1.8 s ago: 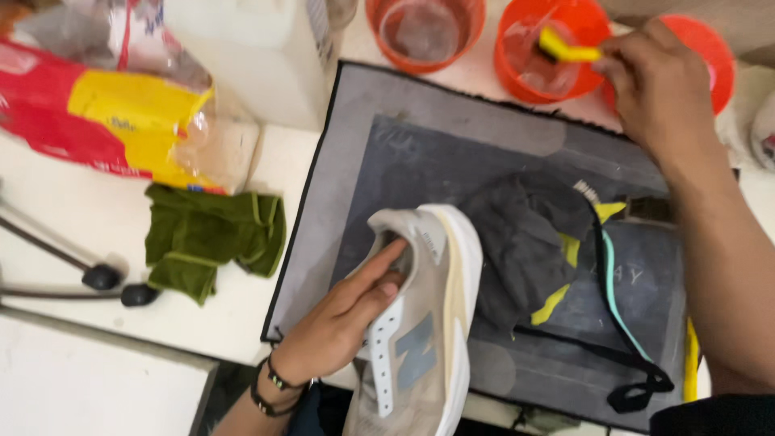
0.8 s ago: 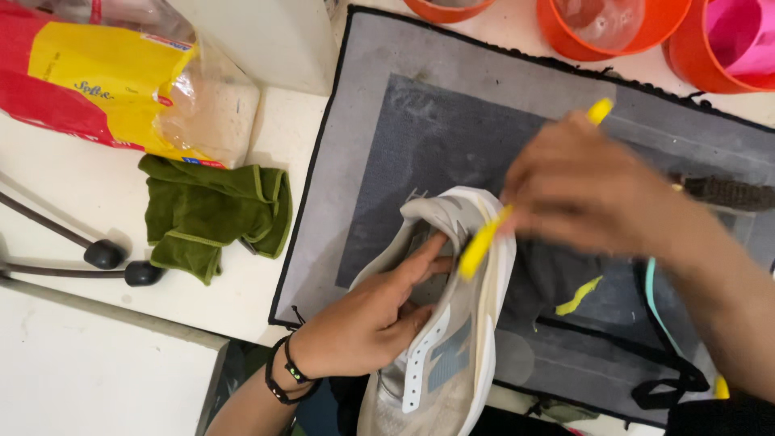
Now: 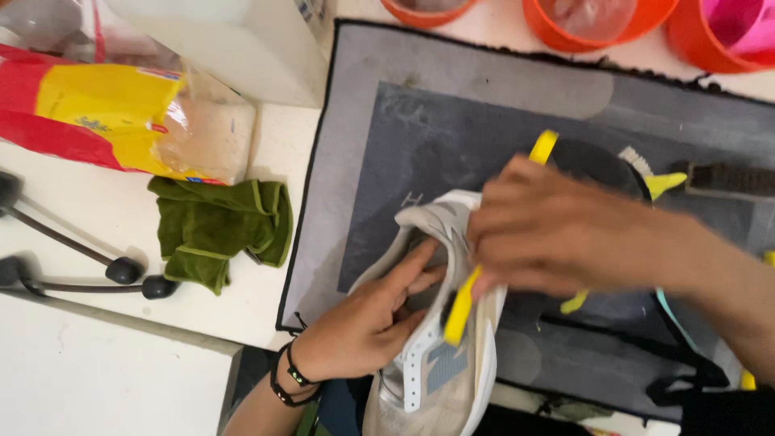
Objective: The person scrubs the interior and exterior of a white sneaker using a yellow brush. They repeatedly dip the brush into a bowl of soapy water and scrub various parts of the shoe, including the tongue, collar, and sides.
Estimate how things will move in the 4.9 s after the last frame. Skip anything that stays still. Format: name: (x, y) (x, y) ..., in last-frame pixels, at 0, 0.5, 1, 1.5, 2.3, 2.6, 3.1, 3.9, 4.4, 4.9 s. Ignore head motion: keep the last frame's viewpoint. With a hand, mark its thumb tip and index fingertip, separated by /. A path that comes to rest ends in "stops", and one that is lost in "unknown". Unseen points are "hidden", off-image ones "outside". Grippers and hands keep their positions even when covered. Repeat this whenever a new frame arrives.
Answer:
white and grey sneaker: (434, 327) (434, 324) (436, 320) (440, 320) (457, 328) (451, 328) (454, 331) (472, 355) stops
yellow brush with black bristles: (496, 237) (510, 243) (531, 219) (565, 197) (519, 301) (525, 291) (537, 251) (548, 356) (537, 399) (545, 380)
left hand: (431, 317)/(434, 232) (430, 316)/(431, 230) (423, 314)/(423, 228) (421, 320)/(420, 236) (444, 320)/(424, 226) (444, 328)/(422, 224) (446, 324)/(420, 225) (469, 330)/(473, 254) (482, 321)/(484, 251) (485, 323)/(486, 251)
right hand: (477, 298)/(492, 282) (492, 295)/(494, 281) (496, 263)/(510, 253) (526, 242)/(531, 245) (470, 344)/(494, 336) (474, 311)/(463, 332) (481, 284)/(483, 289) (515, 397)/(536, 391) outside/(536, 430) (523, 381)/(558, 390)

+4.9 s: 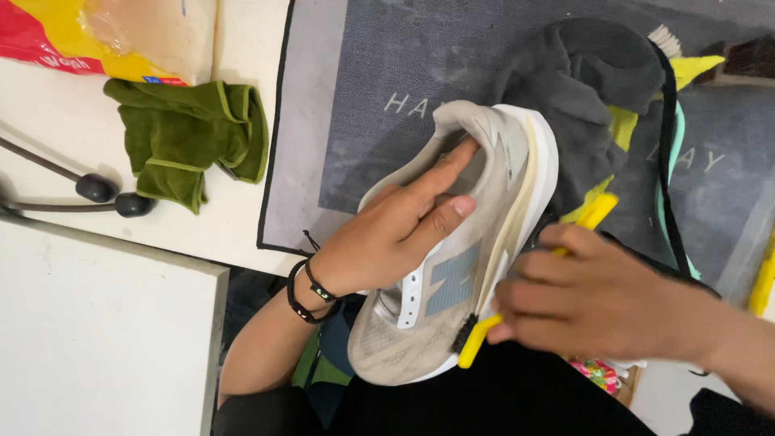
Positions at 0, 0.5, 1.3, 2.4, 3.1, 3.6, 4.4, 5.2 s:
white and grey sneaker: (451, 248) (376, 171) (375, 145) (426, 192) (420, 182) (415, 185) (431, 187) (424, 174)
yellow brush with black bristles: (533, 281) outside hidden (519, 119) (513, 154) (507, 141) (539, 78) (476, 187)
left hand: (463, 205)/(471, 136) (366, 193)/(281, 56) (363, 129)/(324, 150) (395, 183)/(391, 207) (400, 176)/(396, 203) (365, 167)/(400, 185) (291, 148)/(434, 181) (287, 134)/(441, 160)
right hand: (510, 283)/(546, 290) outside unknown

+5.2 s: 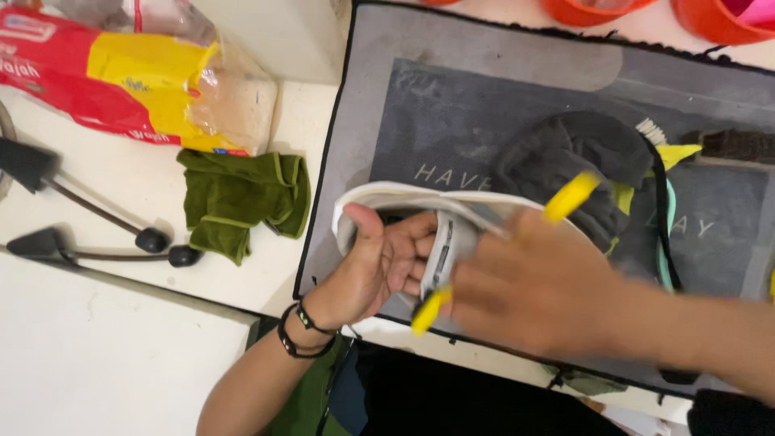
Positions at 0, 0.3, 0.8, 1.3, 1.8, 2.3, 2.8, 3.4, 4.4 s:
white and grey sneaker: (458, 242) (457, 243) (471, 249) (487, 256) (480, 251) (475, 257) (474, 256) (487, 252) (472, 243)
yellow brush with black bristles: (503, 254) (526, 237) (559, 202) (585, 175) (572, 210) (552, 221) (521, 258) (633, 236) (580, 239)
left hand: (348, 210)/(468, 229) (349, 221)/(470, 237) (359, 233)/(470, 236) (371, 234)/(471, 237) (380, 228)/(470, 229) (376, 238)/(470, 227) (379, 242)/(471, 236) (513, 266)/(511, 258) (451, 216)/(432, 270)
right hand: (459, 289)/(477, 275) (459, 268)/(492, 268) (490, 247)/(488, 255) (491, 269)/(502, 253) (486, 258)/(531, 256) (501, 237)/(490, 235) (500, 262)/(495, 272) (555, 278)/(602, 270) (519, 265)/(548, 270)

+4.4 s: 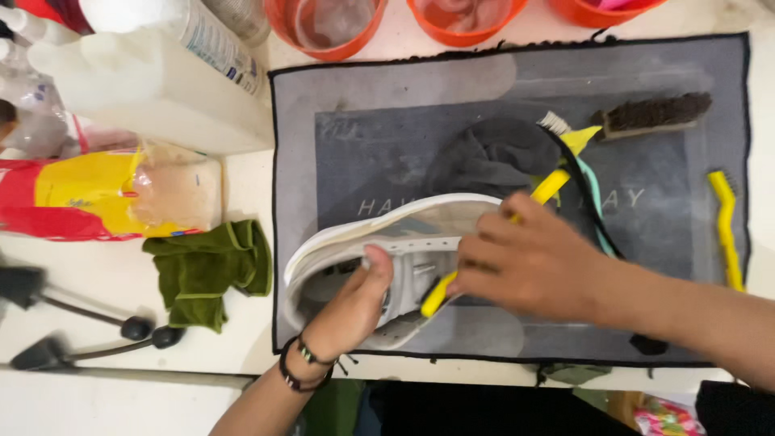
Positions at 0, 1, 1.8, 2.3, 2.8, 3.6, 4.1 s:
white and grey sneaker: (406, 266) (375, 278) (391, 276) (391, 273) (391, 266) stops
yellow brush with black bristles: (493, 243) hidden (447, 233) (450, 230) (463, 252) (447, 287) (449, 297)
left hand: (375, 248)/(379, 298) (360, 309)/(316, 342) (370, 322)/(391, 361) (361, 320)/(396, 359) (364, 321)/(390, 359) (366, 322)/(358, 356) (366, 322)/(374, 354)
right hand: (443, 281)/(471, 279) outside (415, 301)/(434, 274) (404, 309)/(433, 298) (431, 326)/(425, 345) (416, 348)/(452, 341) (403, 347)/(438, 337)

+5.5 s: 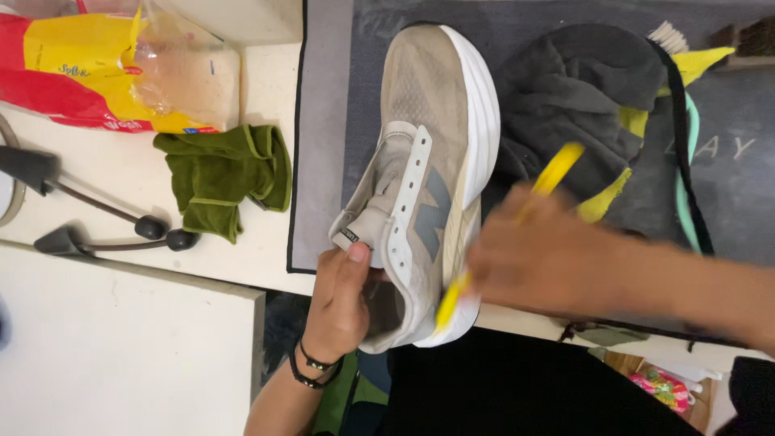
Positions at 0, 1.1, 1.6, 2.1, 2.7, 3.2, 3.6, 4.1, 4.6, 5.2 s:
white and grey sneaker: (421, 188) (427, 204) (349, 167) (362, 178) (366, 209) (361, 202) (371, 203) (369, 200) (370, 205) (382, 201)
yellow brush with black bristles: (506, 236) (577, 66) outside outside (588, 183) (528, 178) (567, 112) (584, 133) (574, 159) (622, 92)
left hand: (358, 248)/(368, 291) (371, 259)/(391, 301) (445, 300)/(414, 245) (462, 260)/(457, 227) (466, 242)/(459, 210) (466, 244)/(459, 213) (462, 242)/(460, 208) (460, 244)/(454, 214) (458, 243)/(456, 209) (461, 233)/(463, 204)
right hand: (476, 276)/(472, 283) (484, 113)/(535, 100) outside unknown

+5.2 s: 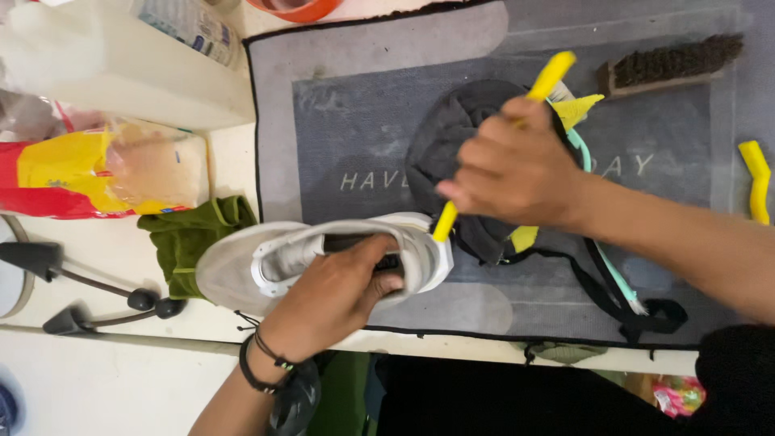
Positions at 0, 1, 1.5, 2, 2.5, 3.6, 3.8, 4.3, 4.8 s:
white and grey sneaker: (325, 260) (393, 310) (392, 309) (368, 316) (348, 305) (356, 299) (362, 298) (368, 296) (377, 297)
yellow brush with black bristles: (500, 147) (468, 230) (552, 114) outside outside (424, 181) (437, 188) (445, 148) (430, 144)
left hand: (397, 280)/(401, 252) (337, 234)/(405, 203) (419, 299)/(386, 207) (347, 294)/(333, 315) (318, 271)/(311, 306) (332, 276)/(324, 310) (336, 278)/(325, 312) (334, 277)/(323, 314) (338, 281)/(324, 318)
right hand: (441, 232)/(457, 239) (429, 229)/(469, 242) (487, 119)/(532, 136) outside outside (413, 238)/(413, 249) (437, 235)/(409, 253) (422, 203)/(425, 212) (421, 176)/(419, 195)

